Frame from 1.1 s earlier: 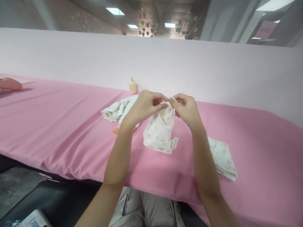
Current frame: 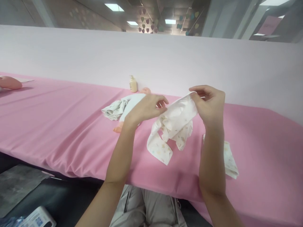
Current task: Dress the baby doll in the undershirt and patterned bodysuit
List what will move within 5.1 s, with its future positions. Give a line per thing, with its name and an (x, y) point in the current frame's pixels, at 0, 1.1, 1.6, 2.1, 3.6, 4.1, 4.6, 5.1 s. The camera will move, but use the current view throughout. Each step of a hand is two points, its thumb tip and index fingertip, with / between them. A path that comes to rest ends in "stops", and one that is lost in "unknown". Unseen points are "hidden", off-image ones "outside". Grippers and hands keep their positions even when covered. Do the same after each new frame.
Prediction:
white patterned baby undershirt: (173, 125) (179, 121) (187, 120) (170, 141) (181, 132) stops
baby doll with white body: (134, 104) (134, 104) (134, 104) (134, 104) (141, 103) (162, 94) (175, 124) (174, 126)
left hand: (167, 110)/(169, 107) (154, 104)/(159, 100) (148, 93)/(148, 94) (150, 108)/(152, 104) (142, 93)/(137, 93) (160, 89)/(158, 87) (169, 120)/(166, 117) (163, 124)/(163, 121)
right hand: (195, 95)/(189, 91) (218, 91)/(218, 85) (263, 86)/(271, 75) (196, 114)/(196, 111) unknown

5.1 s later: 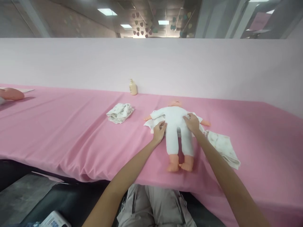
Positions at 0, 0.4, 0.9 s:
right hand: (184, 116)/(186, 114) (163, 115)/(163, 110) (159, 111)/(162, 108)

